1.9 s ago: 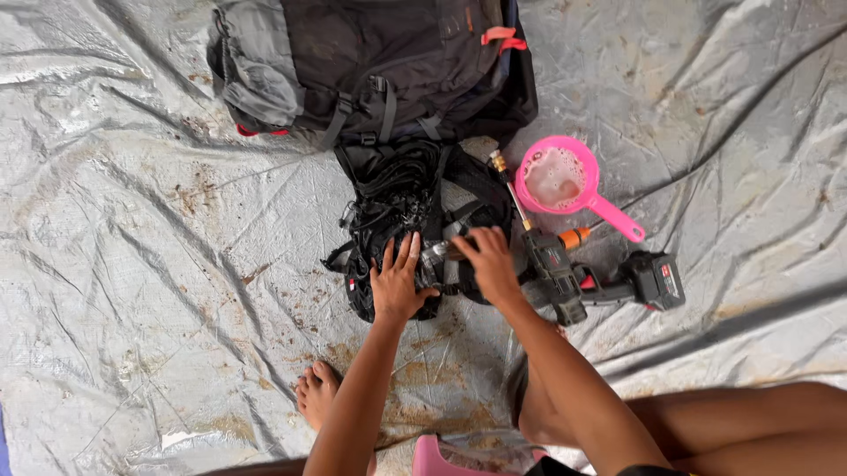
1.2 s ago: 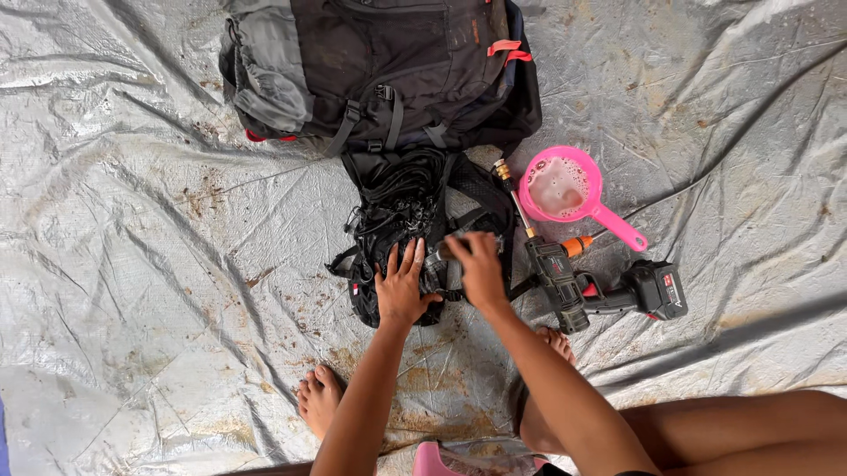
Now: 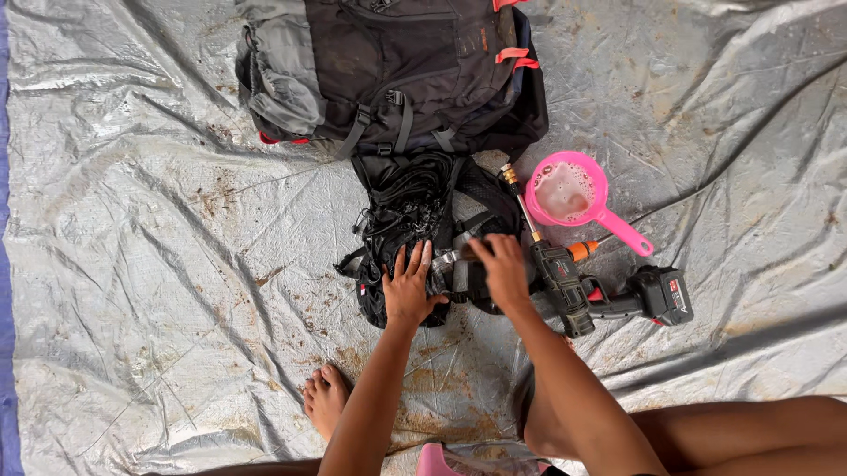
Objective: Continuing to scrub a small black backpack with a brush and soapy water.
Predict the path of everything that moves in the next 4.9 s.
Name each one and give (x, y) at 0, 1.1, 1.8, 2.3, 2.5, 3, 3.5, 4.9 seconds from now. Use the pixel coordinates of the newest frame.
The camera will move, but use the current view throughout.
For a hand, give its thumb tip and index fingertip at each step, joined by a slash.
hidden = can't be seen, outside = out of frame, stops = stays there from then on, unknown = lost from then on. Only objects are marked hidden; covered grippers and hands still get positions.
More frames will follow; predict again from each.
brown scrub brush: (476, 250) (483, 248) (475, 246) (484, 266) (491, 252) (473, 284) (476, 283) (554, 184)
left hand: (447, 300)/(428, 242) (448, 300)/(429, 242) (454, 304)/(450, 287) (443, 283)/(435, 276) (441, 291)/(441, 280) (430, 295)/(440, 277) (430, 298)/(442, 273) (434, 295)/(450, 262)
right hand: (497, 261)/(471, 242) (490, 276)/(480, 238) (488, 260)/(477, 233) (497, 269)/(480, 250) (504, 254)/(487, 237) (480, 285)/(464, 272) (493, 291)/(470, 274) (550, 196)/(575, 178)

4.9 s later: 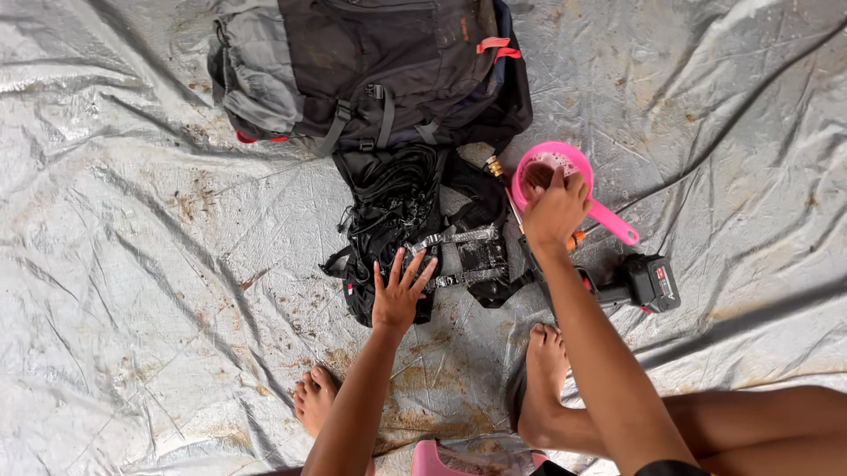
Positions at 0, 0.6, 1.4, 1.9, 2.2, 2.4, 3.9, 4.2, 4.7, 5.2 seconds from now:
brown scrub brush: (540, 177) (466, 279) (448, 285) (476, 270) (473, 270) (461, 288) (480, 271) (477, 287) (486, 275) (451, 248)
left hand: (423, 293)/(438, 260) (424, 296)/(438, 262) (425, 296)/(439, 263) (461, 294)/(452, 284) (450, 287)/(449, 280) (444, 290)/(444, 281) (440, 288)/(440, 273) (439, 289)/(442, 276) (439, 290)/(443, 283) (431, 282)/(427, 265)
right hand: (536, 189)/(561, 170) (486, 283)/(469, 264) (461, 286)/(443, 272) (494, 275)/(483, 250) (484, 280)/(478, 258) (470, 292)/(460, 275) (495, 281)/(485, 258) (494, 290)/(478, 274) (502, 284)/(492, 260) (480, 257)/(455, 239)

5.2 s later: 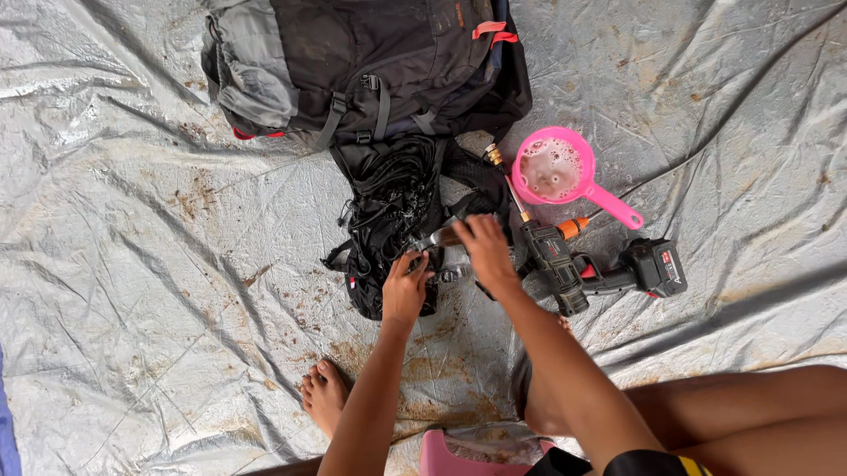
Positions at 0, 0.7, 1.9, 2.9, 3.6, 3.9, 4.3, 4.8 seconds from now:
brown scrub brush: (450, 235) (466, 227) (475, 240) (431, 249) (474, 244) (462, 241) (471, 201) (438, 249)
left hand: (431, 269)/(427, 253) (434, 269)/(426, 258) (442, 289)/(422, 242) (423, 282)/(422, 225) (422, 281)/(423, 224) (427, 276)/(419, 227) (469, 260)/(468, 234) (390, 246)/(361, 242)
right hand: (480, 243)/(454, 225) (483, 233)/(468, 217) (484, 251)/(486, 221) (452, 259)/(436, 235) (481, 263)/(482, 231) (474, 256)/(466, 228) (469, 210)/(478, 188) (446, 261)/(444, 235)

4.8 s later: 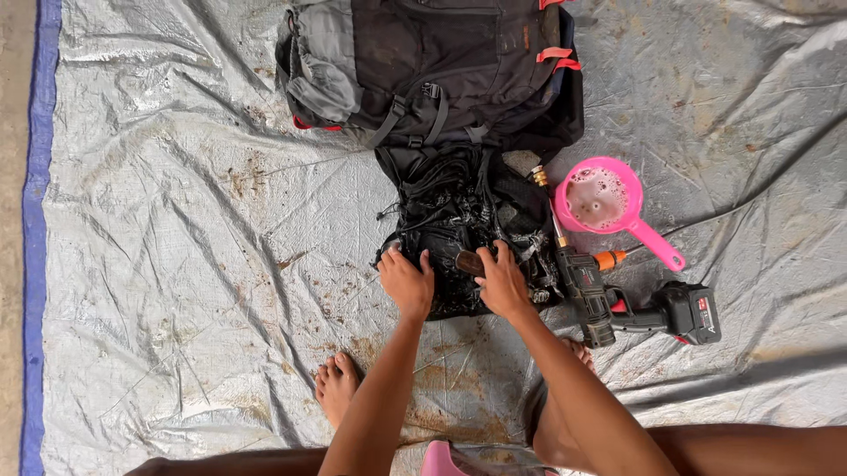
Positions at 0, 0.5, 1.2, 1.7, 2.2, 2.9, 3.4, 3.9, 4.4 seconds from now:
brown scrub brush: (471, 263) (452, 246) (495, 223) (450, 239) (463, 244) (457, 257) (478, 259) (462, 277) (592, 185)
left hand: (425, 253)/(397, 245) (395, 242)/(388, 240) (422, 240)/(429, 228) (393, 247)/(396, 247) (428, 290)/(416, 271) (434, 283)/(423, 252) (399, 302)/(405, 271) (434, 300)/(435, 238) (559, 258)/(575, 215)
right hand: (478, 275)/(480, 250) (450, 265)/(460, 241) (491, 237)/(508, 221) (448, 253)/(459, 235) (462, 255)/(471, 239) (456, 268)/(468, 252) (480, 276)/(485, 249) (450, 296)/(460, 253) (583, 197)/(610, 186)

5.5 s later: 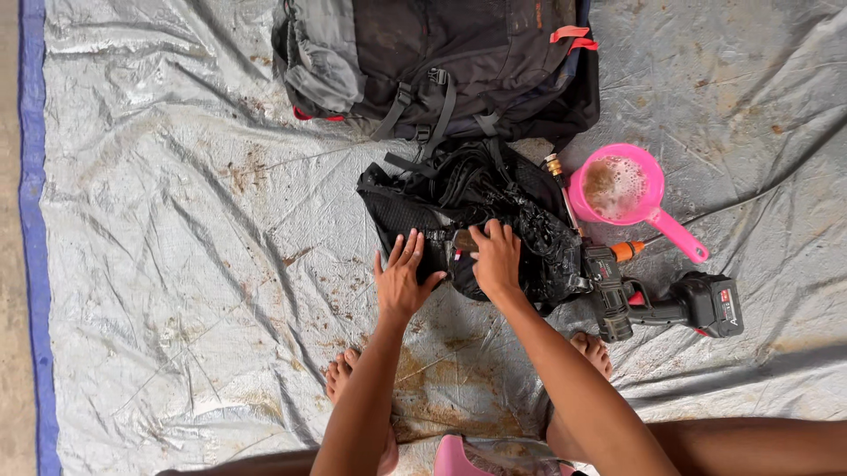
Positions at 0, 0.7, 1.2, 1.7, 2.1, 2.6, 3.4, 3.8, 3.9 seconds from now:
brown scrub brush: (466, 241) (440, 236) (443, 239) (455, 236) (399, 233) (389, 235) (456, 232) (434, 245) (479, 232)
left hand: (445, 274)/(422, 234) (446, 278)/(422, 235) (446, 276)/(426, 237) (443, 280)/(437, 248) (438, 284)/(407, 249) (434, 291)/(393, 249) (440, 290)/(395, 245) (440, 290)/(409, 241) (442, 288)/(410, 239)
right hand: (467, 244)/(471, 234) (448, 246)/(441, 223) (457, 255)/(446, 228) (459, 246)/(457, 228) (405, 250)/(396, 225) (392, 242)/(385, 230) (465, 248)/(451, 230) (452, 255)/(431, 242) (489, 246)/(475, 230)

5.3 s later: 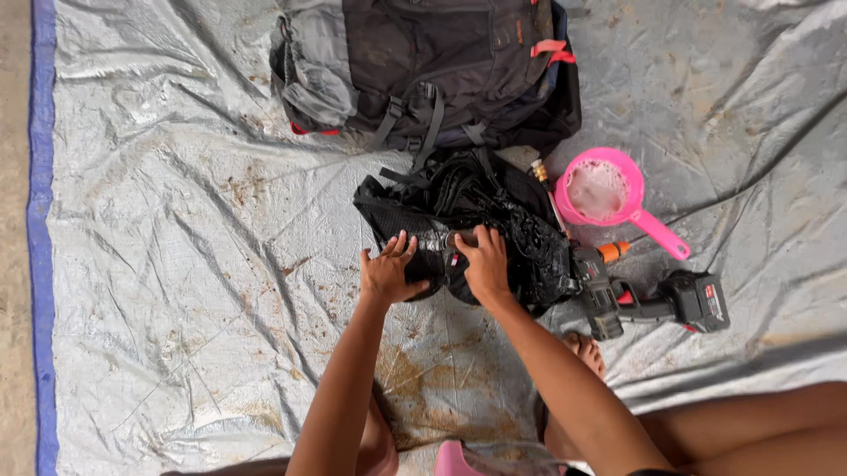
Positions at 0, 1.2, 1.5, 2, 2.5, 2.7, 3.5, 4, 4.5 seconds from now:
brown scrub brush: (467, 241) (442, 285) (417, 287) (426, 295) (419, 284) (475, 251) (558, 175) (461, 265) (430, 259)
left hand: (431, 286)/(417, 240) (404, 284)/(416, 248) (401, 280)/(417, 248) (403, 286)/(416, 249) (400, 287)/(416, 249) (404, 285)/(417, 250) (431, 295)/(434, 270) (447, 252)/(449, 242) (411, 273)/(413, 267)
right hand: (469, 259)/(457, 237) (458, 310)/(440, 291) (426, 291)/(410, 292) (438, 299)/(419, 301) (429, 291)/(414, 288) (482, 264)/(470, 253) (553, 190)/(565, 163) (473, 278)/(457, 256) (443, 273)/(430, 250)

